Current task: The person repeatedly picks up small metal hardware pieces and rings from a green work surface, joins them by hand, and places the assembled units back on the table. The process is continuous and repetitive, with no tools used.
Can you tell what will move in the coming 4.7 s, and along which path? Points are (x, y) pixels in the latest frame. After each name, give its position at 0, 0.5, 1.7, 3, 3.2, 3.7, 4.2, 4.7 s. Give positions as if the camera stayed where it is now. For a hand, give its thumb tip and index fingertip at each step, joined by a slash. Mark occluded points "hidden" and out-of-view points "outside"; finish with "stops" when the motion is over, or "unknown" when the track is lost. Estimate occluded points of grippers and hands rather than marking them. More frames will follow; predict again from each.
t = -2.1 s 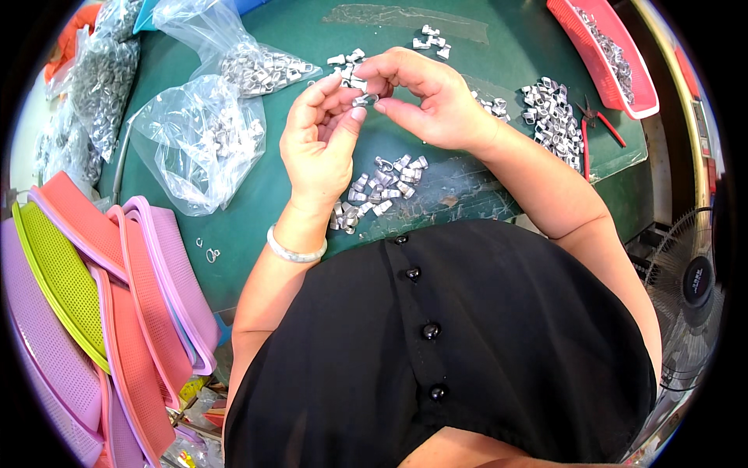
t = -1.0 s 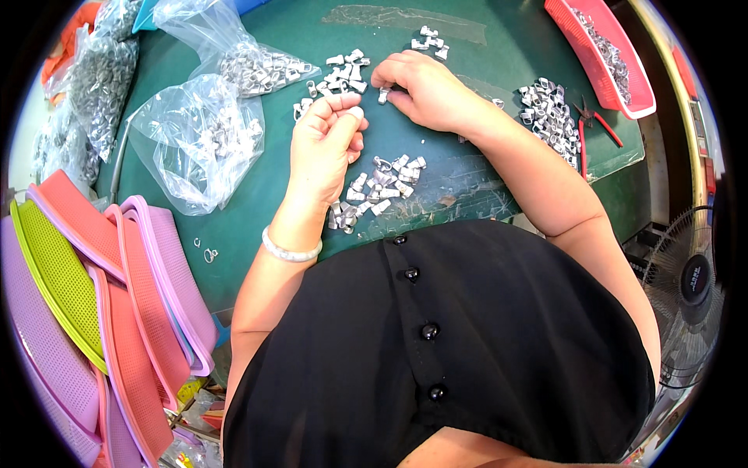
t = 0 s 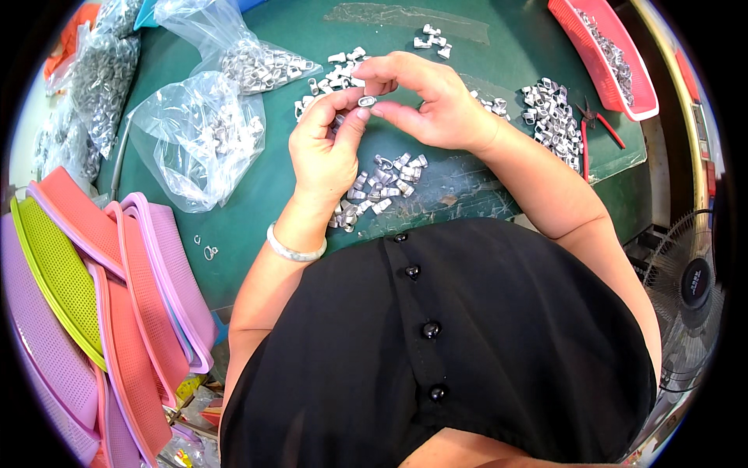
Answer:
silver metal clasp with ring: (367, 101) (345, 128) hidden hidden hidden hidden hidden hidden
right hand: (383, 104)/(360, 75) (441, 57)/(433, 45) (384, 102)/(376, 94) (389, 103)/(381, 101) (389, 105)/(383, 100) (387, 112)/(384, 104) stops

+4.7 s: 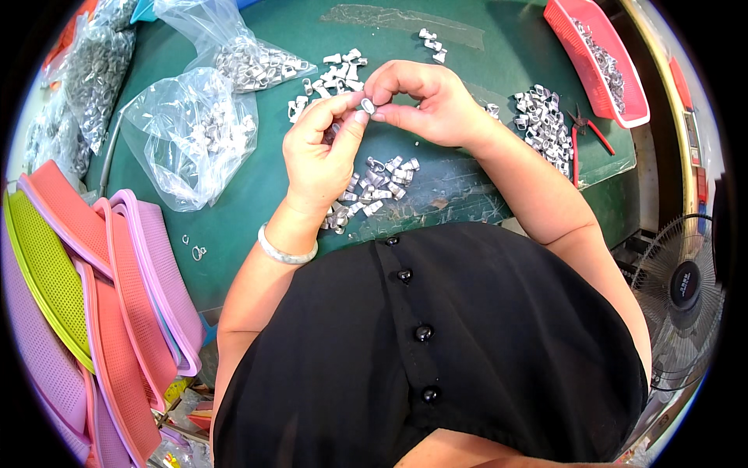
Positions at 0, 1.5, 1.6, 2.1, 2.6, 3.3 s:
right hand: (381, 115)/(380, 106) (377, 98)/(367, 89) (377, 98)/(367, 89) (378, 97)/(369, 88) (380, 106)/(369, 87) (381, 108)/(368, 90)

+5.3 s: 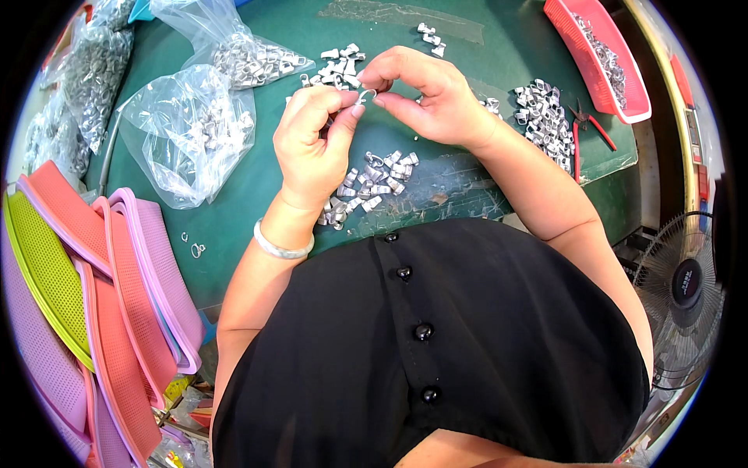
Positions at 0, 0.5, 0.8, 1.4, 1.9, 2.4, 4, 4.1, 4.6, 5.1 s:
silver metal clasp with ring: (365, 97) (365, 95) (365, 95) (361, 96) (359, 94) (357, 94) (361, 98) (361, 98) (370, 129) hidden
left hand: (358, 109)/(354, 99) (364, 113)/(353, 96) (361, 112)/(349, 99) (356, 108)/(349, 96) (355, 107)/(347, 98) (355, 106)/(353, 105) (354, 103)/(357, 105) (353, 103)/(357, 105) (361, 134)/(356, 133) (371, 152)/(365, 146)

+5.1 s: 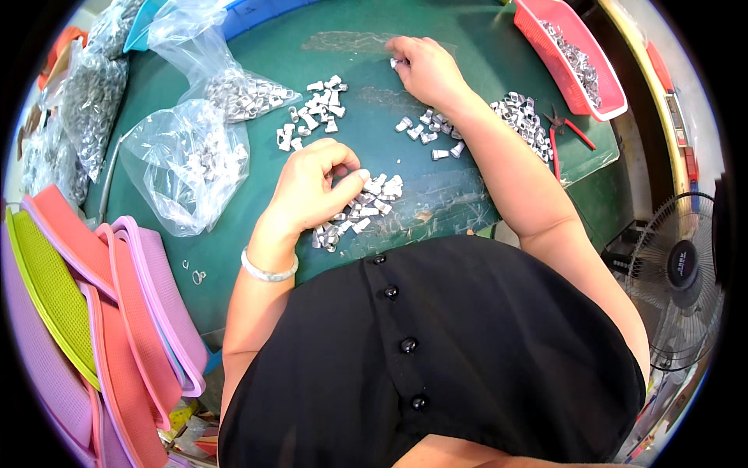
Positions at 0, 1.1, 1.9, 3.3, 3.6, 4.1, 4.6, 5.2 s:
silver metal clasp with ring: (396, 63) (349, 129) (330, 130) hidden hidden hidden hidden hidden
silver metal clasp with ring: hidden hidden hidden (373, 75) (372, 76) (349, 120) (348, 132) (346, 130)
left hand: (358, 177)/(352, 172) (347, 143)/(339, 138) (335, 137)/(330, 145) (345, 143)/(344, 140) (344, 141)/(342, 138) (338, 137)/(338, 131) (341, 141)/(339, 138) (345, 144)/(340, 137)
right hand: (400, 62)/(392, 46) (357, 130)/(333, 107) (373, 142)/(358, 133) (384, 76)/(366, 61) (378, 79)/(369, 68) (355, 130)/(341, 121) (356, 133)/(339, 124) (354, 137)/(333, 112)

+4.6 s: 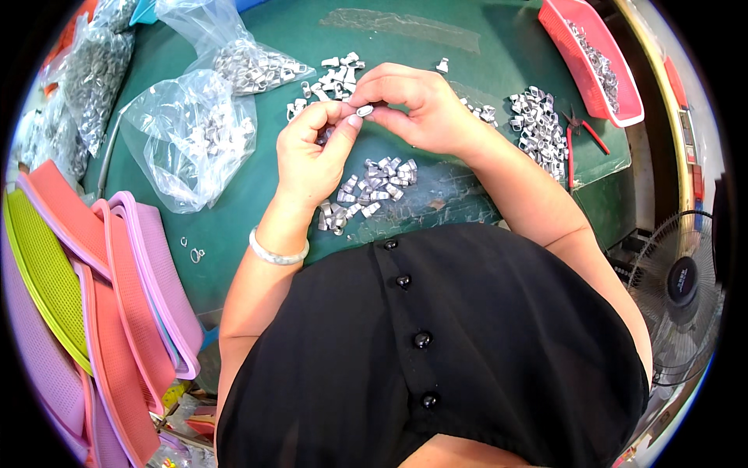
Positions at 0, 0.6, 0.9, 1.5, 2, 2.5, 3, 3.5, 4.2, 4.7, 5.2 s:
silver metal clasp with ring: (365, 111) (363, 109) (360, 108) (359, 108) (357, 109) (354, 115) (350, 115) (345, 110) (350, 109) (354, 104) (356, 105)
silver metal clasp with ring: (443, 66) (443, 66) (443, 66) (443, 66) (443, 66) (443, 66) (445, 64) (446, 63) (421, 81) (394, 101) (395, 100)
left hand: (356, 120)/(354, 117) (361, 123)/(356, 115) (350, 119)/(352, 106) (347, 112)/(357, 115) (343, 107)/(360, 122) (341, 108)/(357, 130) (336, 106)/(353, 122) (328, 103)/(348, 121) (332, 102)/(347, 117) (343, 106)/(353, 104) (346, 110)/(353, 98)
right hand: (373, 113)/(357, 102) (371, 117)/(351, 88) (373, 114)/(349, 77) (369, 114)/(351, 77) (372, 110)/(350, 81) (371, 113)/(349, 91) (418, 63)/(407, 44) (442, 65)/(429, 44) (364, 110)/(361, 109) (368, 110)/(361, 101) (371, 107)/(364, 97)

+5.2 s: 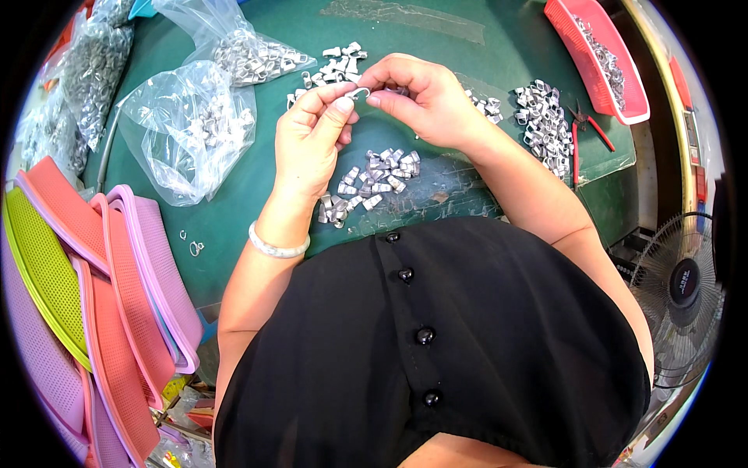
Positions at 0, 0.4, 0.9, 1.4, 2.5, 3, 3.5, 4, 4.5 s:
silver metal clasp with ring: (356, 95) (358, 94) (358, 93) (358, 93) (358, 98) (357, 101) (357, 103) (404, 144) hidden
silver metal clasp with ring: (397, 90) (398, 90) hidden hidden hidden hidden hidden (382, 87) (373, 105)
left hand: (347, 100)/(354, 88) (351, 101)/(353, 91) (351, 100)/(343, 96) (350, 100)/(344, 98) (348, 102)/(347, 96) (347, 102)/(350, 95) (346, 104)/(351, 99) (378, 132)/(371, 128) (355, 106)/(363, 112)

